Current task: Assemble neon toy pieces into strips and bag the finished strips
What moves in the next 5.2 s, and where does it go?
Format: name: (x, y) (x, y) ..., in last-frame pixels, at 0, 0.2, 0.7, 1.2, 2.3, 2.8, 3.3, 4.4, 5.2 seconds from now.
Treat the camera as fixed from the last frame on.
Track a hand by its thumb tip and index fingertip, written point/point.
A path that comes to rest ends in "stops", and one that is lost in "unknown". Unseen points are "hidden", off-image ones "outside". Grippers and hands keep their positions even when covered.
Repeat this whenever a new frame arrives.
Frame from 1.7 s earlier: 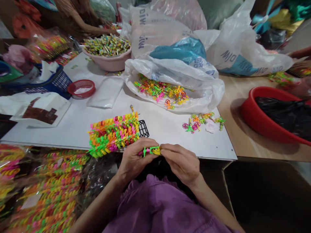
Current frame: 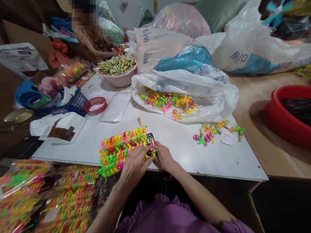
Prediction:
strip of neon toys on black rack: (124, 150) (123, 153) (126, 153) (129, 153) (130, 155) (131, 152) (130, 151) (131, 151) (131, 154)
orange toy piece: (176, 115) (176, 115) (177, 115) (163, 137) (157, 138) hidden hidden hidden hidden
green and magenta toy piece: (200, 139) (200, 139) (200, 139) (200, 139) (200, 139) (194, 134) (162, 149) hidden hidden
yellow and green toy piece: hidden hidden hidden hidden hidden hidden (210, 132) (209, 129) (167, 138)
left hand: (152, 156)/(152, 148) (151, 155)/(153, 150) (152, 159)/(155, 156) (152, 140)/(156, 138) (161, 141)/(159, 138) (156, 137)/(157, 136) (155, 136)/(157, 135) (157, 158)/(161, 153) (153, 132)/(155, 129)
right hand: (153, 154)/(150, 153) (151, 154)/(149, 153) (182, 111)/(179, 112) (157, 144)/(156, 141) (158, 143)/(156, 141) (199, 133)/(197, 133) (162, 153)/(161, 152) (215, 125)/(210, 126) (159, 140)/(157, 139)

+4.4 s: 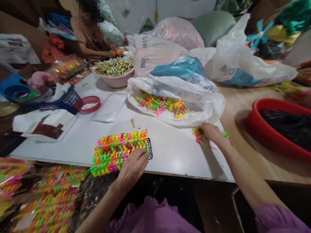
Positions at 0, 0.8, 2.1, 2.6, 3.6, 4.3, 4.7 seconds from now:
strip of neon toys on black rack: (121, 151) (121, 155) (129, 145) (127, 145) (121, 147) stops
yellow and green toy piece: (198, 133) (158, 139) hidden hidden hidden hidden hidden
orange and lime toy piece: hidden (210, 131) (214, 130) (223, 134) (188, 155) (162, 133) (175, 109)
left hand: (147, 159)/(151, 154) (145, 133)/(147, 130) (145, 148)/(149, 146) unknown
right hand: (203, 130)/(199, 131) (150, 142)/(149, 141) (218, 131)/(216, 130) (219, 135)/(220, 135) (187, 169)/(177, 167) (175, 139)/(171, 141) (183, 112)/(183, 110)

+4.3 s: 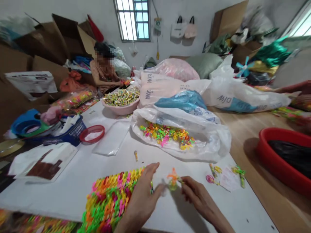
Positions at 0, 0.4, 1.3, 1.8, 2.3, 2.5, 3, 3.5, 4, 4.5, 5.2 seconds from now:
strip of neon toys on black rack: (114, 199) (114, 199) (114, 199) (114, 199) (119, 200) (118, 205) (119, 203) (117, 204) (119, 204) (115, 206) (116, 211)
orange and lime toy piece: (173, 179) (183, 143) hidden hidden hidden hidden hidden hidden hidden hidden hidden
heap of loose neon toy pieces: (166, 135) (166, 135) (158, 141) (166, 151) (161, 150) stops
yellow toy piece with green ring: hidden hidden hidden hidden (174, 194) (174, 194) (164, 195) (150, 189) hidden hidden hidden
left hand: (160, 181)/(157, 163) (144, 138)/(145, 136) (160, 124)/(160, 128) (148, 166)/(149, 161) (152, 212)/(155, 205) (150, 219)/(154, 210) (154, 207)/(159, 199) (155, 206)/(158, 202) outside (116, 191)/(120, 186) outside/(85, 231)
right hand: (186, 181)/(181, 182) (190, 145)/(190, 141) (167, 139)/(170, 138) (187, 158)/(187, 152) (195, 196)/(188, 189) (182, 202)/(183, 197) (158, 201)/(157, 198) (154, 204)/(152, 204) (155, 167)/(153, 164) (124, 189)/(125, 187) (133, 167)/(132, 164)

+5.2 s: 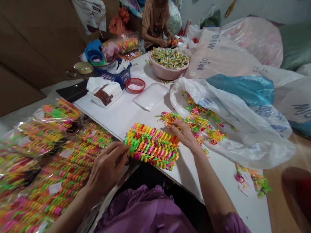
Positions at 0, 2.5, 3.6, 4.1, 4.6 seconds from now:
clear plastic packaging bag: (151, 96) hidden (148, 102) hidden hidden
right hand: (171, 128)/(169, 126) (178, 67)/(176, 69) (143, 114)/(153, 114) unknown

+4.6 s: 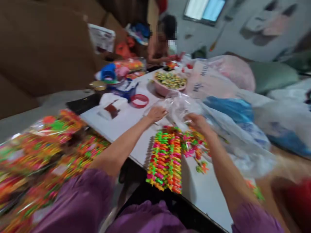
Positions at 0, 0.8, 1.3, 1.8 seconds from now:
strip of neon toys on black rack: (165, 159) (166, 178) (167, 185) (166, 189)
clear plastic packaging bag: hidden (161, 139) (165, 141) (165, 146)

